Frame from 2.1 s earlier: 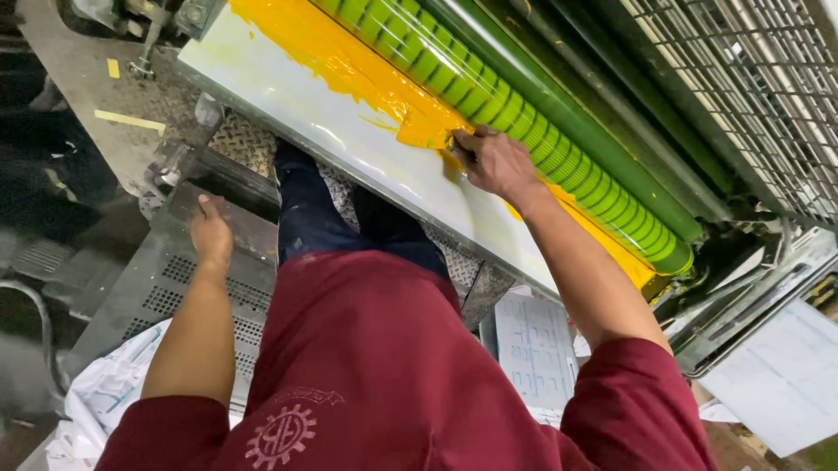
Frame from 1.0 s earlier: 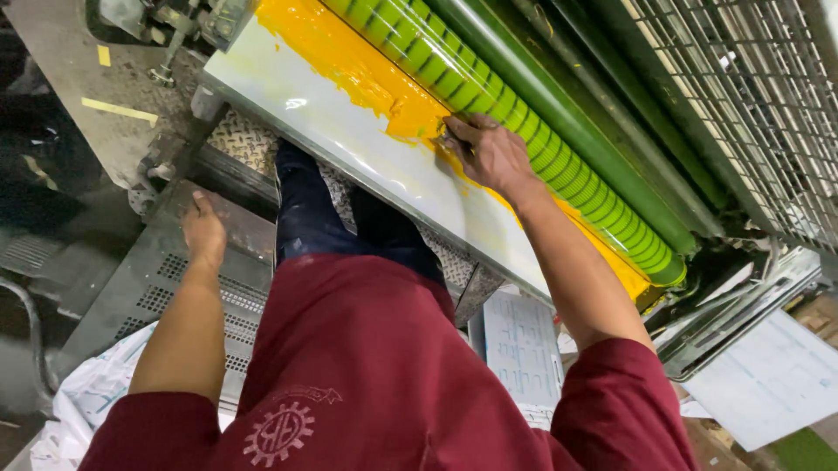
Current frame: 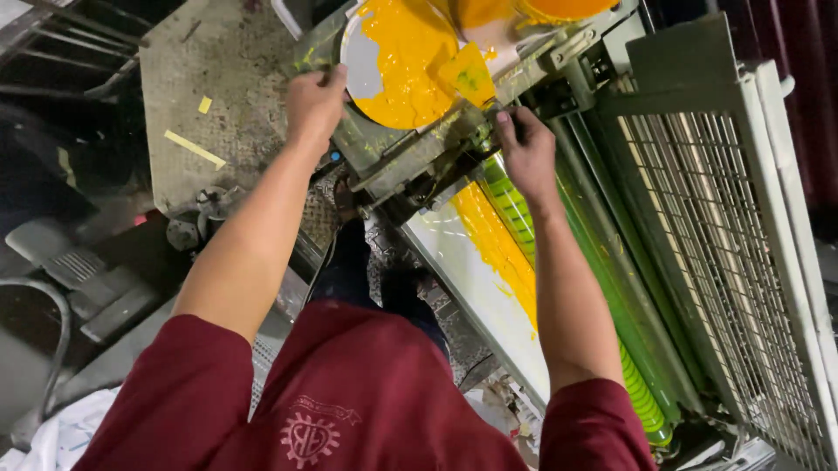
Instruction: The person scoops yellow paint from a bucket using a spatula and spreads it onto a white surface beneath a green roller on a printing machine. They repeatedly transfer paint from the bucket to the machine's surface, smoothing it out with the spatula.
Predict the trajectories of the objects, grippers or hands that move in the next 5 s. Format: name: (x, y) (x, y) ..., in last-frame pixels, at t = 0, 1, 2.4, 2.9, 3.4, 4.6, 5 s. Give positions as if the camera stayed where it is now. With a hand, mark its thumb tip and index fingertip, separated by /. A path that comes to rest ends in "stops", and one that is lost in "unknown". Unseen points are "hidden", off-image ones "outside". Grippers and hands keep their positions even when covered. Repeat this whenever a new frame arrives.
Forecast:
paint-covered spatula with dark handle: (487, 98) (574, 193) (519, 261) (505, 244) (496, 222) (491, 231) (485, 213)
left hand: (343, 67)/(345, 93) (337, 66)/(341, 77) (280, 104)/(283, 106) (290, 110)/(287, 109) (295, 111)/(293, 111) (312, 115)/(307, 115) (314, 112)/(309, 112)
right hand: (500, 115)/(498, 120) (577, 218)/(570, 223) (525, 277)/(526, 262) (508, 258)/(509, 245) (500, 237)/(502, 227) (500, 245)/(503, 235) (490, 226)/(492, 219)

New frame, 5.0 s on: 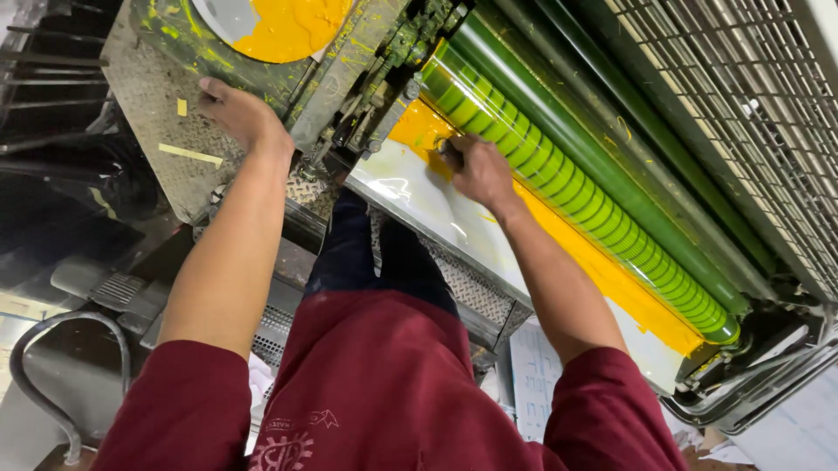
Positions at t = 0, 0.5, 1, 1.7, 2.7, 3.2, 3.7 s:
paint-covered spatula with dark handle: (437, 143) (437, 148) (471, 169) (390, 28) (391, 15) (427, 155) (625, 299)
left hand: (201, 82)/(208, 85) (197, 81)/(205, 84) (200, 90)/(203, 95) (213, 32)/(246, 48) outside/(228, 22) (163, 38)/(184, 40) (310, 204)/(312, 178)
right hand: (446, 157)/(448, 148) (447, 163)/(452, 144) (473, 183)/(487, 165) (419, 66)/(420, 27) (428, 49)/(416, 8) (443, 185)/(442, 167) (616, 315)/(619, 308)

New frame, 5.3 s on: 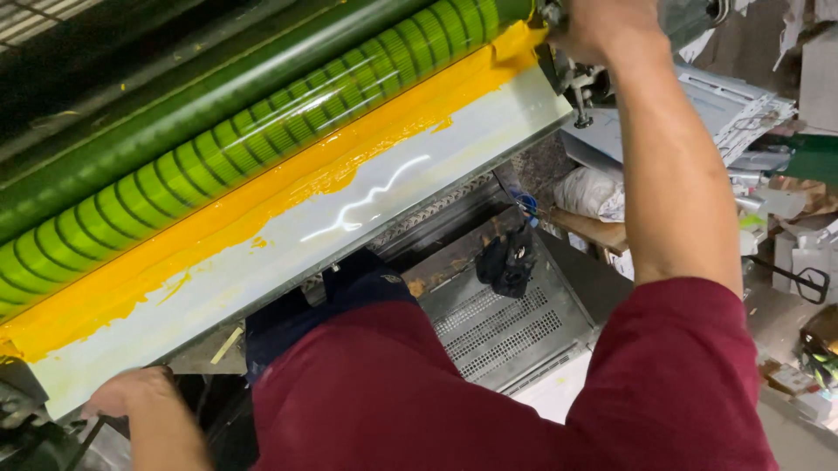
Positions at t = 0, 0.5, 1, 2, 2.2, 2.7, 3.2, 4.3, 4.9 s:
paint-covered spatula with dark handle: hidden (481, 77) (490, 49) (465, 108) (459, 110) (418, 126) (404, 131) (374, 149) (369, 148)
left hand: (158, 373)/(126, 378) (82, 403)/(100, 369) (94, 398)/(110, 371) (90, 403)/(102, 373) (93, 405)/(105, 375) (92, 407)/(105, 379) (88, 415)/(103, 380) (93, 413)/(109, 378) (97, 405)/(114, 381)

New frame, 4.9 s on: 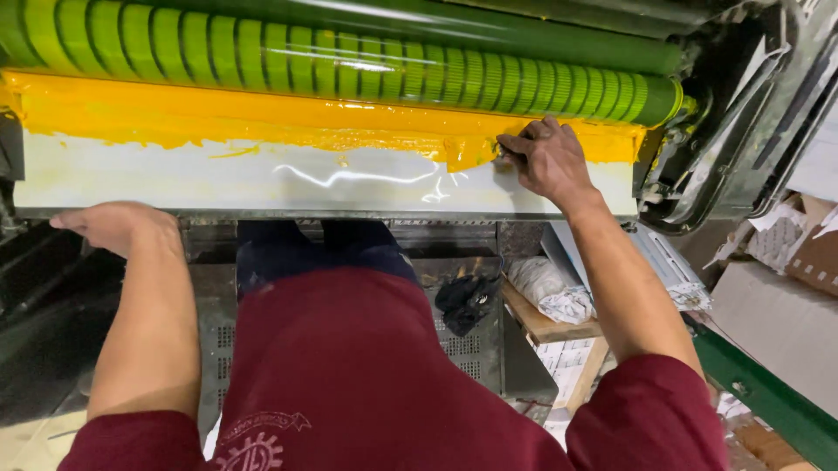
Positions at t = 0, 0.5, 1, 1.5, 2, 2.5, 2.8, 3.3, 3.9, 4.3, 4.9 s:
paint-covered spatula with dark handle: (491, 148) (483, 149) (474, 148) (477, 152) (464, 152) (452, 154) (427, 150) (394, 147) (343, 157) (269, 83) outside
left hand: (54, 223)/(77, 208) (52, 226)/(66, 208) (54, 227)/(69, 210) (56, 230)/(75, 216) (53, 224)/(75, 211) (49, 224)/(103, 204) (55, 224)/(102, 203) (56, 224)/(100, 209) (57, 230)/(89, 218) (66, 237)/(97, 215) outside
right hand: (511, 161)/(504, 142) (500, 162)/(493, 142) (494, 160)/(485, 141) (502, 162)/(491, 144) (486, 166)/(476, 148) (473, 165)/(461, 145) (450, 160)/(436, 142) (418, 158)/(401, 140) (364, 166)/(351, 146) (296, 100)/(280, 66) outside

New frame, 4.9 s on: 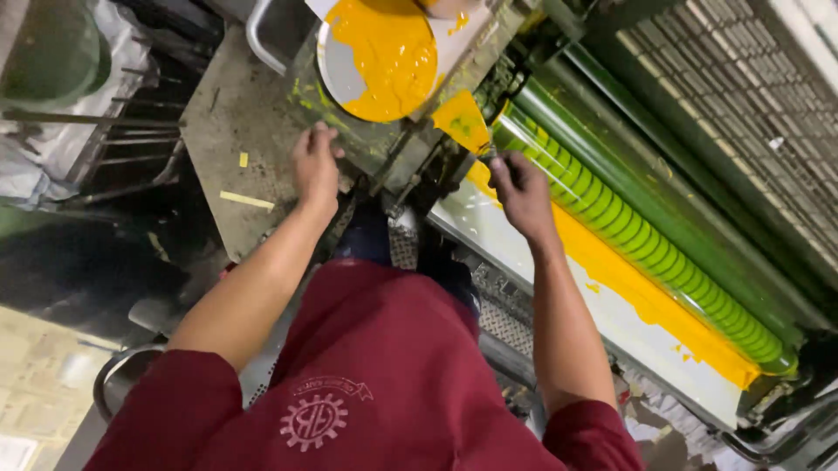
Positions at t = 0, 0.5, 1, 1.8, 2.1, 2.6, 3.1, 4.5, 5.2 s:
paint-covered spatula with dark handle: (481, 144) (432, 121) (433, 133) outside outside outside outside outside (638, 251)
left hand: (320, 125)/(329, 128) (321, 61)/(337, 96) (315, 46)/(333, 84) (290, 33)/(295, 32) outside outside outside (253, 163)/(255, 162) (306, 254)/(302, 250)
right hand: (499, 160)/(495, 167) (441, 135)/(449, 148) (439, 145)/(452, 163) outside outside outside outside outside (645, 258)/(655, 256)

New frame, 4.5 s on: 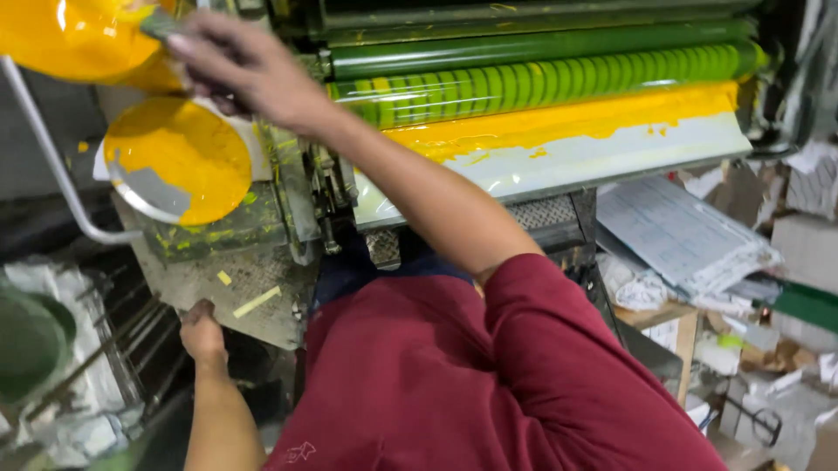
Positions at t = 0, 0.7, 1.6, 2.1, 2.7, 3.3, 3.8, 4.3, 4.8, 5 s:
paint-covered spatula with dark handle: (147, 18) (539, 95) (555, 74) (517, 12) outside (113, 32) outside (108, 0) (136, 4) (123, 13)
left hand: (207, 303)/(208, 300) (310, 324)/(306, 323) (316, 314)/(312, 311) (156, 288)/(149, 277) (64, 113)/(102, 97) (68, 114)/(103, 89) (1, 217)/(16, 179) (135, 317)/(144, 297) (219, 327)/(228, 320) (227, 327)/(233, 319)
right hand: (190, 42)/(185, 65) (548, 98)/(557, 85) (579, 67)/(568, 52) (543, 25)/(548, 4) outside (123, 17)/(125, 7) outside (174, 22)/outside outside/(191, 28) outside/(179, 68)

